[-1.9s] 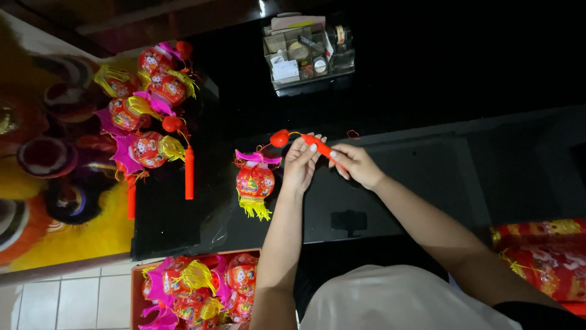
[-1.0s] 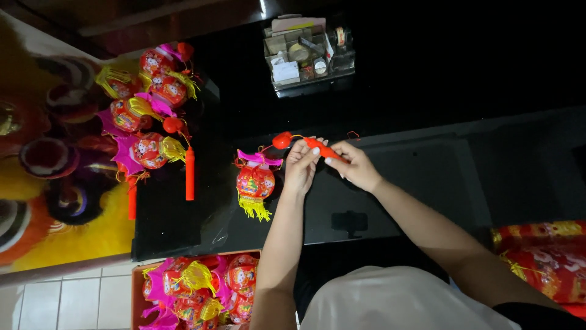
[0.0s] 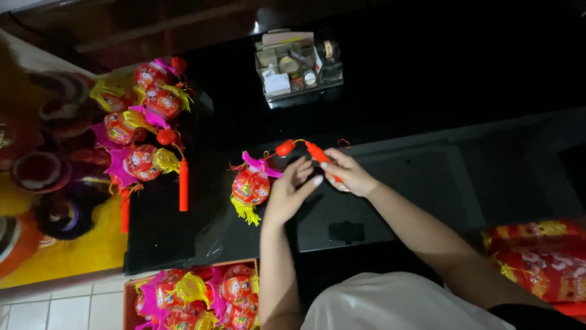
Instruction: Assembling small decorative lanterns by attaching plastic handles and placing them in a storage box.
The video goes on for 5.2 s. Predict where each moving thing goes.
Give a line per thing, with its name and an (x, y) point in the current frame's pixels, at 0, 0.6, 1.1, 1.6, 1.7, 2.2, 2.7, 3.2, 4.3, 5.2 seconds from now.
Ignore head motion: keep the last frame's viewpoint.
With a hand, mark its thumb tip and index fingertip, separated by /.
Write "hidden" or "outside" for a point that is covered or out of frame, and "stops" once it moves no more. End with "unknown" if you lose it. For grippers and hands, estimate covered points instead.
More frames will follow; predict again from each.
red lantern with pink top and yellow tassel: (250, 188) (267, 169) (294, 166) (302, 170) (301, 170) (299, 174) (305, 174) (311, 192) (327, 198) (290, 182)
red plastic handle tube: (325, 164) (331, 155) (344, 154) (340, 158) (340, 158) (339, 161) (345, 167) (352, 191) (364, 194) (376, 166)
left hand: (321, 181)/(307, 158) (275, 161)/(255, 157) (281, 167)/(289, 161) (294, 178)/(296, 157) (295, 179)/(296, 157) (279, 162)/(309, 162) (276, 169)/(312, 169) (312, 221)/(306, 188) (312, 217)/(311, 198) (259, 180)/(304, 169)
right hand: (323, 166)/(318, 159) (328, 148)/(326, 159) (343, 144)/(337, 157) (336, 149)/(330, 152) (336, 149)/(331, 151) (339, 144)/(331, 163) (351, 149)/(335, 169) (350, 197)/(338, 192) (364, 191)/(352, 190) (377, 150)/(367, 166)

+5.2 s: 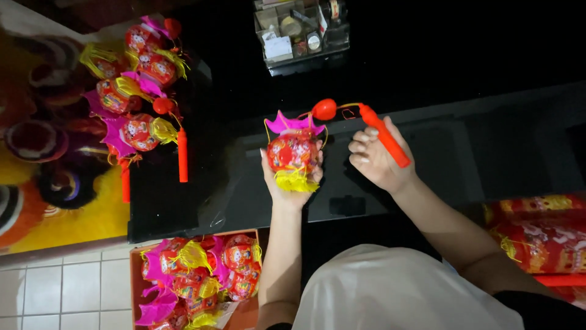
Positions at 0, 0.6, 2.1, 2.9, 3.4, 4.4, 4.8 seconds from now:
red lantern with pink top and yellow tassel: (294, 153) (319, 168) (262, 158) stops
red plastic handle tube: (385, 137) (372, 160) (342, 136) (333, 129) stops
left hand: (262, 151)/(309, 140) (326, 190)/(310, 152) (332, 124)/(337, 113) (312, 121)/(314, 113) (312, 119)/(314, 114) stops
right hand: (388, 119)/(376, 136) (355, 156)/(355, 151) (342, 133)/(337, 137) (343, 134)/(338, 122) (348, 133)/(346, 125) stops

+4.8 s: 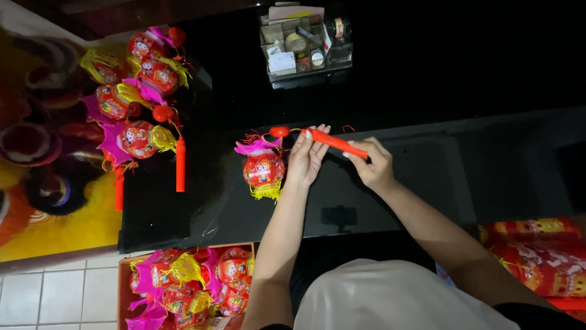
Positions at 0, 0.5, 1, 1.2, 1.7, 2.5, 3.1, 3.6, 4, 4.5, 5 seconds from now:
red plastic handle tube: (339, 144) (346, 143) (311, 167) (309, 156) (349, 110) (320, 136) (327, 124) (333, 111) (335, 150) (330, 150) (324, 148)
blue and white battery: hidden hidden (296, 142) (284, 145) (271, 148) hidden hidden (263, 135) stops
blue and white battery: hidden hidden hidden (310, 141) (314, 149) (317, 143) (315, 119) (319, 123) stops
left hand: (310, 133)/(315, 128) (302, 130)/(308, 126) (296, 126)/(306, 122) (300, 124)/(312, 121) (306, 124)/(318, 124) (298, 128)/(308, 125) (295, 126)/(299, 128) (307, 126)/(306, 125) (309, 134)/(311, 131) (302, 132)/(303, 127) (301, 133)/(302, 121)
right hand: (348, 149)/(349, 143) (349, 149)/(353, 140) (312, 174)/(307, 174) (303, 162)/(303, 155) (363, 86)/(352, 92) (313, 148)/(318, 131) (316, 125)/(315, 115) (325, 112)/(326, 102) (337, 156)/(336, 146) (334, 159)/(333, 153) (333, 157)/(331, 155)

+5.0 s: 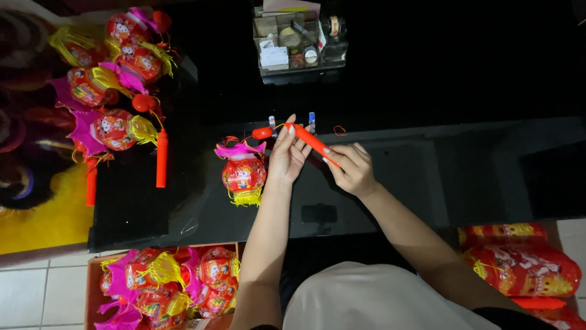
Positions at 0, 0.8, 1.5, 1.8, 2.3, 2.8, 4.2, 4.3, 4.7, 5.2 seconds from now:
right hand: (327, 156)/(325, 153) (326, 155)/(327, 146) (333, 153)/(334, 153) (325, 157)/(330, 153) (326, 156)/(330, 149) (332, 149)/(331, 164) (324, 157)/(333, 147) (327, 155)/(333, 150) (324, 157)/(331, 145) (327, 154)/(329, 152)

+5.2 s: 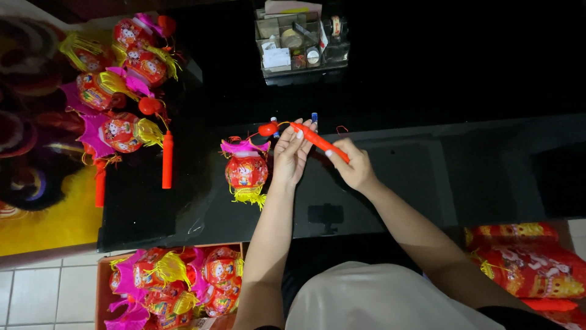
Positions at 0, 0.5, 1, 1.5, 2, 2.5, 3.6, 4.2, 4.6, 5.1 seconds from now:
red lantern with pink top and yellow tassel: (246, 171) (246, 171) (246, 171) (330, 94) (264, 110) outside stops
red plastic handle tube: (322, 144) (319, 141) (318, 142) (383, 112) (315, 54) (245, 149) hidden (229, 310) stops
red lantern with pink top and handle: (146, 64) (146, 64) (146, 64) hidden hidden hidden (189, 121) (283, 179) (323, 186) (361, 152)
left hand: (302, 133)/(301, 120) (306, 135)/(305, 121) (306, 140)/(306, 123) (322, 150)/(290, 96) (238, 111)/(246, 101) (221, 146)/(170, 152) (123, 91)/(99, 79) (317, 191)/(322, 159) (373, 230)/(395, 207) (289, 150)/(297, 136)
right hand: (329, 153)/(332, 152) (331, 149)/(328, 155) (333, 148)/(324, 150) (411, 131)/(388, 112) (332, 87)/(325, 76) (259, 167)/(245, 145) (366, 166)/(363, 157) (323, 219)/(340, 139) (340, 193)/(339, 158) (386, 137)/(356, 130)

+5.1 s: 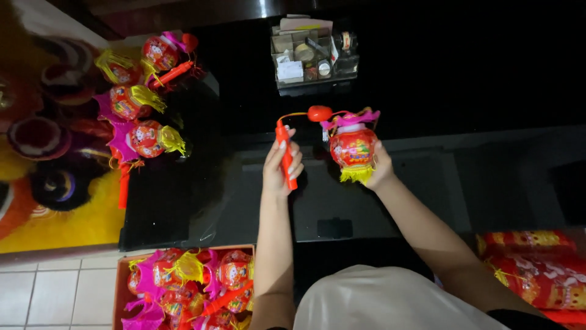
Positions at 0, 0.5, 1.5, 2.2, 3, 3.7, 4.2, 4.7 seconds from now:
red lantern with pink top and handle: (353, 148) (336, 153) (314, 155) (329, 161) (314, 169) (294, 163) (295, 164) (300, 165)
left hand: (284, 145)/(292, 132) (302, 153)/(295, 135) (329, 171)/(290, 153) (329, 201)/(324, 164) (300, 172)/(312, 155) (288, 165)/(287, 152) (293, 168)/(286, 151) (290, 167)/(293, 154)
right hand: (379, 136)/(351, 130) (344, 166)/(335, 144) (321, 201)/(327, 166) (355, 160)/(348, 148) (357, 145)/(351, 139) (354, 150)/(353, 137) (359, 148)/(348, 148) (362, 144)/(353, 146)

